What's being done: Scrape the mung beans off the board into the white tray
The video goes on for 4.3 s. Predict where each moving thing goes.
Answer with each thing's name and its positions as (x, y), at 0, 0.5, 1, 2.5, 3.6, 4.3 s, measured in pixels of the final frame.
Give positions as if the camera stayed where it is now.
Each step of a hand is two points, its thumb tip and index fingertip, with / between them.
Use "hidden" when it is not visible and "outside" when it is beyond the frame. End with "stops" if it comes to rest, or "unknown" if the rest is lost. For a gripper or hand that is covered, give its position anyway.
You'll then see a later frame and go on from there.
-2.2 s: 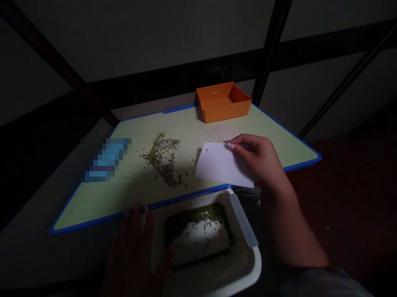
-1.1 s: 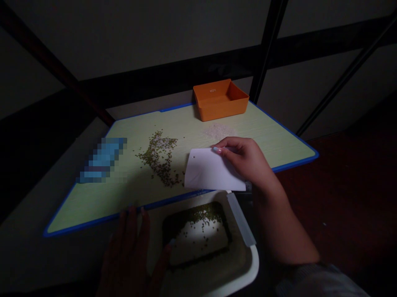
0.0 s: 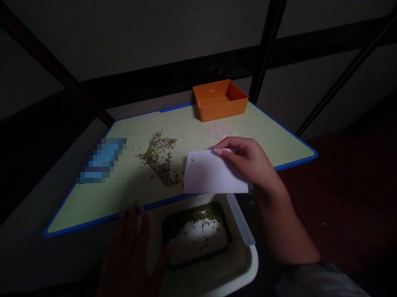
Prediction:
white plastic scraper: (214, 172) (218, 181) (196, 200) (200, 181) (196, 180) (188, 181)
right hand: (216, 150)/(214, 152) (235, 185)/(233, 190) (214, 212)/(204, 225) (224, 192)/(204, 183) (214, 189)/(203, 187) (204, 189)/(192, 186)

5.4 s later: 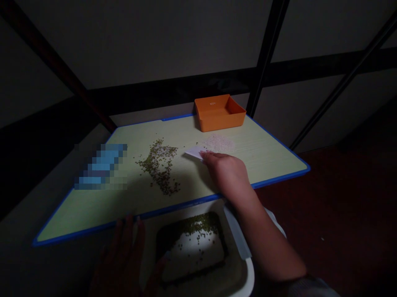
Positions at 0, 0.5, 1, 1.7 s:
white plastic scraper: (197, 154) (216, 138) (210, 127) (216, 125)
right hand: (207, 163)/(200, 154) (230, 145)/(222, 140) (217, 111)/(213, 109) (223, 111)/(222, 109)

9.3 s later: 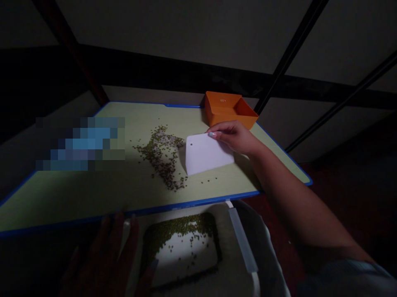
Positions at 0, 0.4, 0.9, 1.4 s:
white plastic scraper: (208, 152) (218, 155) (228, 158) (227, 167)

